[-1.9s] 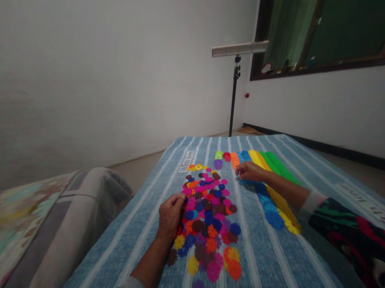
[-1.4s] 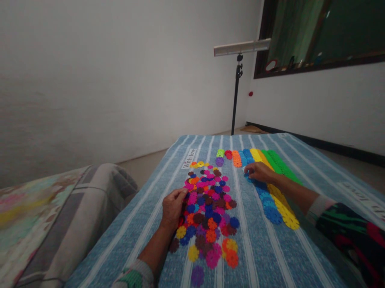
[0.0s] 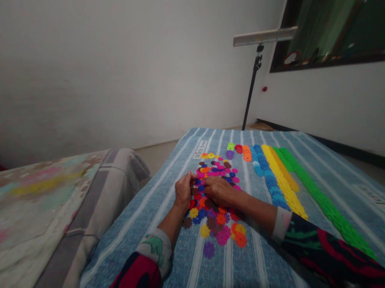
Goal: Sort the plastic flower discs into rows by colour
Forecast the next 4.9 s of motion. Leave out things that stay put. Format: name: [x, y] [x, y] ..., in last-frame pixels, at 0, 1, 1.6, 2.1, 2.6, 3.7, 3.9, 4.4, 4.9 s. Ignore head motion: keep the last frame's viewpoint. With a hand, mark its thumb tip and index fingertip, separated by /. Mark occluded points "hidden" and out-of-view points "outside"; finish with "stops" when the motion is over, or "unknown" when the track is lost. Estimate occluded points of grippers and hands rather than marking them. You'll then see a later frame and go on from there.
left hand: [191, 171]/[196, 176] [192, 171]/[195, 175] [195, 171]/[196, 176] [190, 168]/[192, 174] [219, 186]/[221, 183] [202, 185]/[203, 189] [209, 189]/[211, 191] [210, 176]/[211, 179] [210, 159]/[210, 157]
right hand: [206, 195]/[209, 198] [262, 169]/[260, 172] [245, 209]/[243, 214] stops

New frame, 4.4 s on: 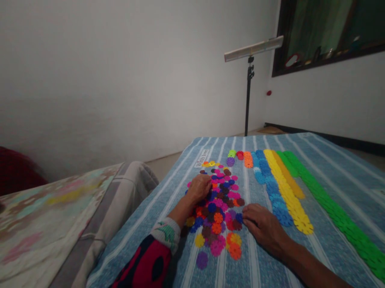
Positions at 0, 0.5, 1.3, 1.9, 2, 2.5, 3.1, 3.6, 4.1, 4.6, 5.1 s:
yellow flower disc: [212, 163] hidden hidden [238, 208] [242, 213] [292, 195] [304, 209] [307, 230] stops
golden yellow flower disc: [235, 239] [235, 239] [235, 239] [235, 239] [235, 239] [235, 239] [235, 239] [235, 239] [235, 238] [239, 236] [305, 191]
left hand: [210, 184]/[212, 187] [212, 166]/[213, 165] [208, 161]/[208, 162] [234, 205]/[238, 207] [238, 209]/[242, 213] [226, 198]/[227, 201] [208, 187]/[209, 190] [194, 186]/[196, 188] [192, 189]/[193, 192] stops
right hand: [246, 219]/[242, 225] [245, 219]/[243, 225] [244, 216]/[243, 221] [245, 210]/[239, 204] [246, 211]/[240, 210] [291, 198]/[283, 197] [307, 212]/[298, 208] [252, 231]/[248, 235] [244, 234]/[244, 242] [247, 233]/[246, 237] [313, 189]/[307, 192]

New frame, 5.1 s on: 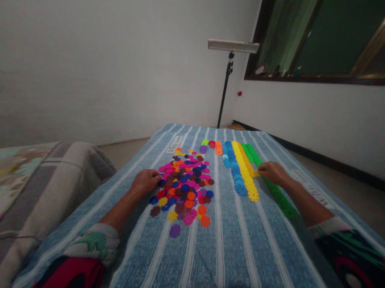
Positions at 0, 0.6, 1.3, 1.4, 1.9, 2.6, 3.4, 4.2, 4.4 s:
golden yellow flower disc: [201, 216] [201, 216] hidden hidden hidden hidden [257, 173] [256, 175] hidden
right hand: [261, 173]/[257, 175] [257, 174]/[255, 176] [200, 219]/[205, 220] [201, 219]/[206, 220] [203, 213]/[204, 216] [202, 212]/[204, 216] [256, 171]/[255, 174] [257, 174]/[255, 176] [242, 176]/[239, 178]

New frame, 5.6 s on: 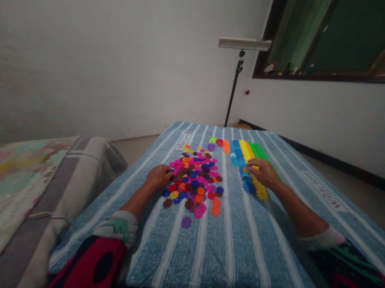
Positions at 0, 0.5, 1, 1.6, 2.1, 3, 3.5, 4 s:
golden yellow flower disc: [247, 170] [264, 175] [264, 175] [262, 178] [262, 178] hidden hidden hidden
golden yellow flower disc: [174, 194] [174, 194] [174, 194] [173, 197] [196, 187] [237, 169] [266, 174] [262, 178]
left hand: [171, 174]/[172, 177] [171, 173]/[171, 177] [171, 174]/[172, 177] [171, 176]/[172, 178] [171, 175]/[172, 177] [172, 173]/[173, 176] [182, 176]/[187, 172] [175, 180]/[183, 175]
right hand: [247, 169]/[244, 171] [264, 174]/[262, 175] [263, 170]/[259, 170] [175, 201]/[177, 202] [167, 201]/[173, 198] [236, 165]/[235, 171] [265, 171]/[265, 177] [261, 174]/[264, 180]

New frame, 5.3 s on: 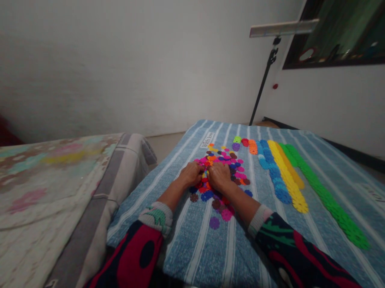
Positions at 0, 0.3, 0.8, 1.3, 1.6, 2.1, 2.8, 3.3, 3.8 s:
golden yellow flower disc: [206, 173] [211, 170] [264, 173] [306, 184] [303, 183] [304, 183] [306, 183] hidden hidden
golden yellow flower disc: hidden hidden hidden hidden hidden hidden [248, 188] [310, 180] [301, 184]
left hand: [200, 177]/[204, 176] [199, 176]/[202, 177] [199, 173]/[201, 173] [204, 171]/[201, 173] [207, 168]/[205, 172] [224, 172]/[224, 178] [248, 193]/[247, 200] [229, 174]/[231, 176] [207, 161]/[209, 160]
right hand: [209, 172]/[210, 173] [212, 170]/[211, 172] [265, 172]/[263, 175] [306, 182]/[303, 185] [304, 182]/[302, 186] [275, 182]/[270, 179] [250, 191]/[246, 193] [309, 181]/[303, 184] [306, 183]/[303, 189]

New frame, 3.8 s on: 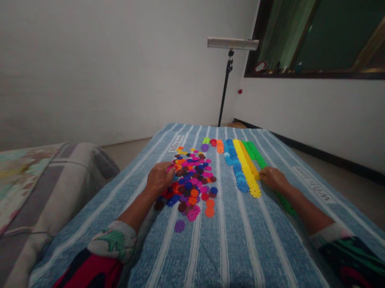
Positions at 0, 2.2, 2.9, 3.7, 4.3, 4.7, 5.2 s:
golden yellow flower disc: hidden [195, 154] [250, 170] [257, 176] [257, 179] stops
left hand: [174, 169]/[176, 166] [158, 178]/[158, 177] [158, 174]/[156, 176] [158, 174]/[156, 176] [158, 176]/[157, 178] stops
right hand: [261, 175]/[261, 180] [198, 152]/[199, 153] [252, 170]/[249, 172] [261, 176]/[257, 179] [232, 167]/[230, 171] [185, 164]/[185, 168] [176, 165]/[176, 163]

